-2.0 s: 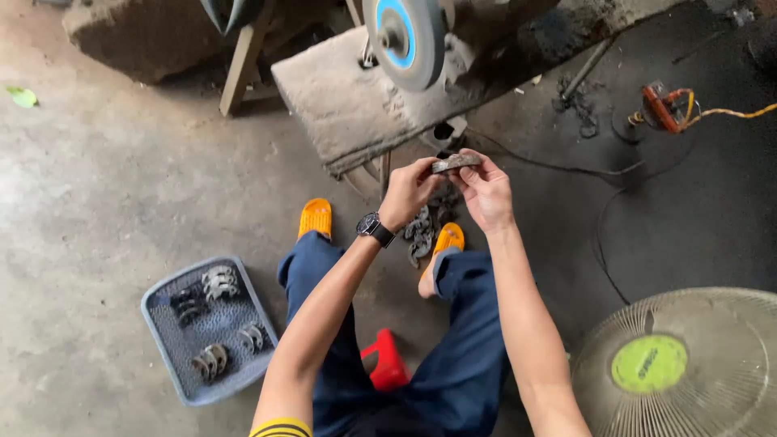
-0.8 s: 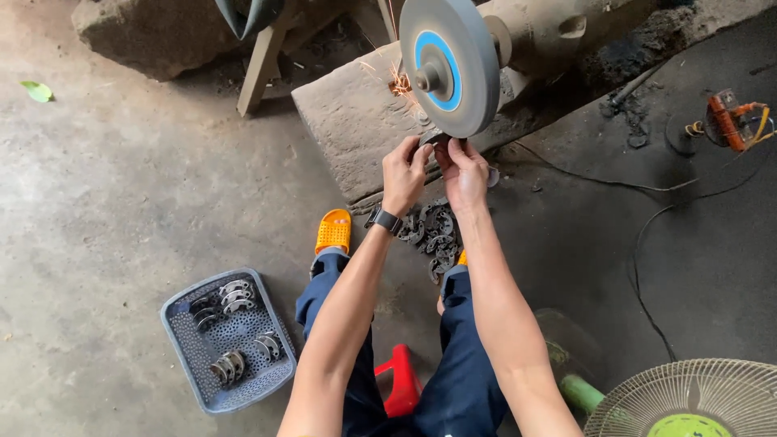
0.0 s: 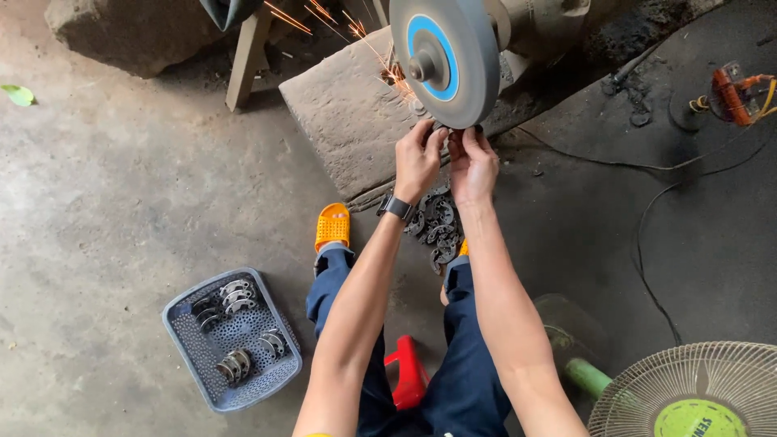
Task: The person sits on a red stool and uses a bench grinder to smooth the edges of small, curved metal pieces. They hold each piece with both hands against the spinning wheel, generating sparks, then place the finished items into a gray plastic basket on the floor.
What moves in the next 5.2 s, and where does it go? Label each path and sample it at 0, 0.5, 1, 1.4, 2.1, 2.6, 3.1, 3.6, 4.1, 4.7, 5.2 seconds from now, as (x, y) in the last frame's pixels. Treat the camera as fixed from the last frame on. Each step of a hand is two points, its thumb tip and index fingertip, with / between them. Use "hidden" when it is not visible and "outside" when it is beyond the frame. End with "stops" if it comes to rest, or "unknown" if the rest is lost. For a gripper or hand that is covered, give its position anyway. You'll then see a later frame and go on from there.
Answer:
curved metal piece: (449, 130) (446, 129) (434, 138) (435, 128) (436, 127) (437, 128) (439, 128) (433, 132) (430, 128) (426, 125) (436, 134)
left hand: (442, 127)/(442, 129) (443, 129)/(443, 132) (420, 154)/(415, 139) (426, 138)/(425, 135) (424, 135)/(423, 132) (427, 131)/(427, 128) (431, 129)/(430, 129) (422, 147)/(418, 140) (422, 138)/(421, 136) (418, 138)/(415, 135) (425, 151)/(426, 147)
right hand: (467, 127)/(468, 124) (467, 126)/(467, 125) (444, 138)/(443, 136) (448, 122)/(446, 116) (450, 125)/(448, 123) (454, 125)/(453, 122) (456, 123)/(455, 120) (444, 129)/(443, 127) (445, 126)/(443, 125) (440, 127)/(439, 126) (449, 130)/(448, 132)

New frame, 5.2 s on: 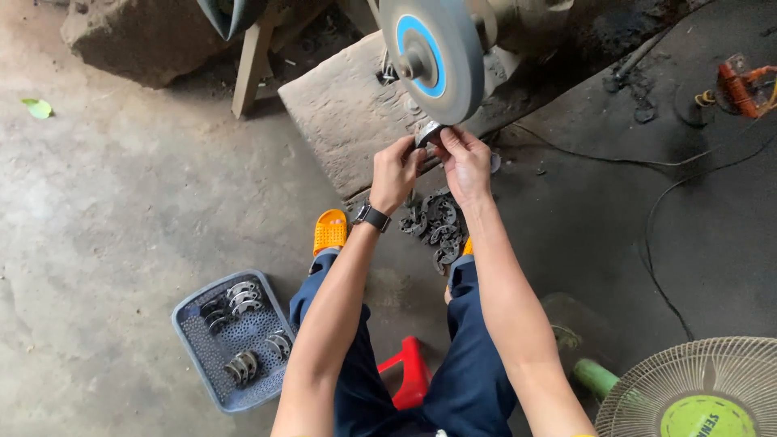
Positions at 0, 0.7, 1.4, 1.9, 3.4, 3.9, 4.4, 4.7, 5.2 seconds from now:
curved metal piece: (430, 131) (415, 125) (406, 131) (412, 125) (481, 195) (489, 205) (469, 200) (450, 174) (417, 124)
left hand: (420, 149)/(421, 145) (406, 144)/(406, 143) (391, 145)/(388, 136) (400, 145)/(403, 146) (359, 419)/(357, 381) unknown
right hand: (443, 127)/(441, 129) (428, 123)/(423, 127) (418, 131)/(415, 129) (426, 124)/(422, 126) (482, 191)/(479, 194) (490, 201)/(486, 204) (478, 200)/(475, 192) (458, 172)/(457, 172) (431, 123)/(429, 124)

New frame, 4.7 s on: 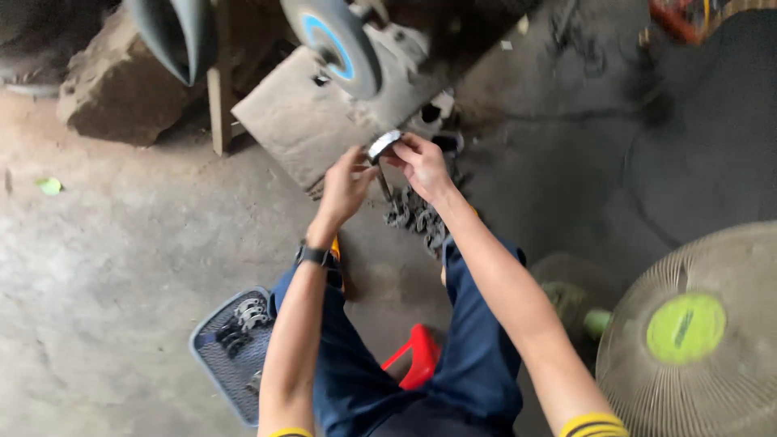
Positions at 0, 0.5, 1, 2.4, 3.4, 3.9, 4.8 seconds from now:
curved metal piece: (384, 143) (352, 111) (346, 108) (351, 111) (350, 106) (346, 123) (367, 103)
left hand: (376, 166)/(369, 152) (348, 130)/(351, 138) (342, 125)/(345, 129) (348, 128)/(350, 133) (345, 118)/(345, 122) (336, 135)/(329, 126) (359, 102)/(361, 103)
right hand: (392, 142)/(392, 142) (363, 108)/(362, 109) (359, 106)/(357, 107) (365, 107)/(365, 108) (366, 103)/(365, 105) (360, 118)/(359, 117) (386, 94)/(384, 94)

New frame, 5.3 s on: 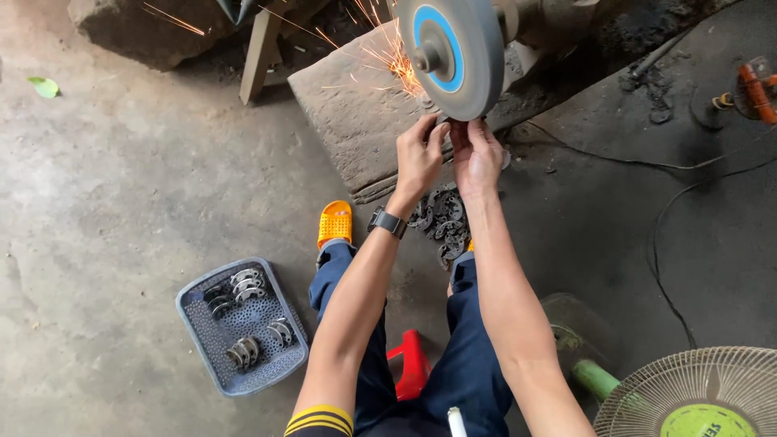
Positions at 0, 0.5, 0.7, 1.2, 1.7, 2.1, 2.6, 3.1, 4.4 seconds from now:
curved metal piece: (449, 120) (448, 122) (441, 120) (435, 118) (425, 123) (434, 119) (437, 120) (428, 126) (414, 124)
left hand: (444, 121)/(444, 122) (436, 133)/(433, 134) (432, 130)/(431, 136) (427, 125)/(425, 130) (411, 136)/(407, 132) (428, 133)/(427, 134) (430, 130)/(430, 128) (415, 141)/(412, 130) (401, 139)/(397, 129)
right hand: (473, 116)/(468, 113) (464, 121)/(459, 122) (459, 117)/(453, 118) (456, 117)/(450, 116) (440, 124)/(436, 123) (452, 118)/(447, 119) (457, 117)/(451, 117) (443, 126)/(437, 125) (429, 126)/(423, 123)

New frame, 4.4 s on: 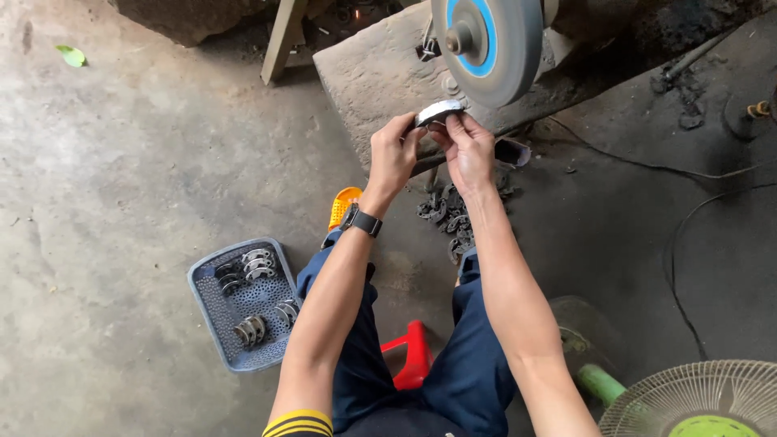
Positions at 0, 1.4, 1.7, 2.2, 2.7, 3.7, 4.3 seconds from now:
curved metal piece: (438, 110) (450, 104) (458, 109) (452, 105) (441, 110) (438, 105) (454, 104)
left hand: (424, 124)/(420, 114) (435, 124)/(437, 123) (447, 127)/(446, 128) (445, 122)/(444, 125) (426, 129)/(424, 121) (424, 126)/(424, 122) (444, 120)/(445, 113)
right hand: (453, 113)/(447, 109) (462, 110)/(457, 110) (473, 112)/(468, 112) (470, 106)/(465, 109) (454, 112)/(449, 111) (451, 108)/(445, 108) (472, 106)/(467, 106)

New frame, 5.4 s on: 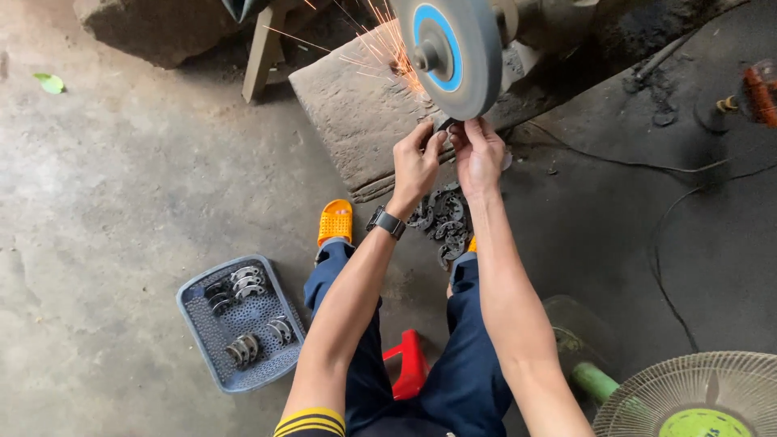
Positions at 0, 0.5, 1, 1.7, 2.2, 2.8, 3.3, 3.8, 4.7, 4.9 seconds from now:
curved metal piece: (444, 123) (440, 123) (447, 134) (450, 127) (430, 135) (447, 122) (434, 130) (450, 128) (426, 141) (412, 205)
left hand: (439, 128)/(440, 133) (433, 132)/(433, 134) (428, 145)/(428, 139) (439, 139)/(444, 151) (423, 160)/(423, 163) (440, 131)/(439, 118) (418, 152)/(417, 140) (436, 145)/(434, 137) (414, 165)/(411, 159) (404, 242)/(403, 227)
right hand: (468, 117)/(465, 118) (462, 120)/(458, 120) (459, 140)/(453, 137) (463, 125)/(459, 128) (440, 132)/(436, 132) (465, 124)/(463, 121) (445, 129)/(445, 124) (461, 130)/(460, 128) (438, 143)/(436, 146) (424, 197)/(418, 197)

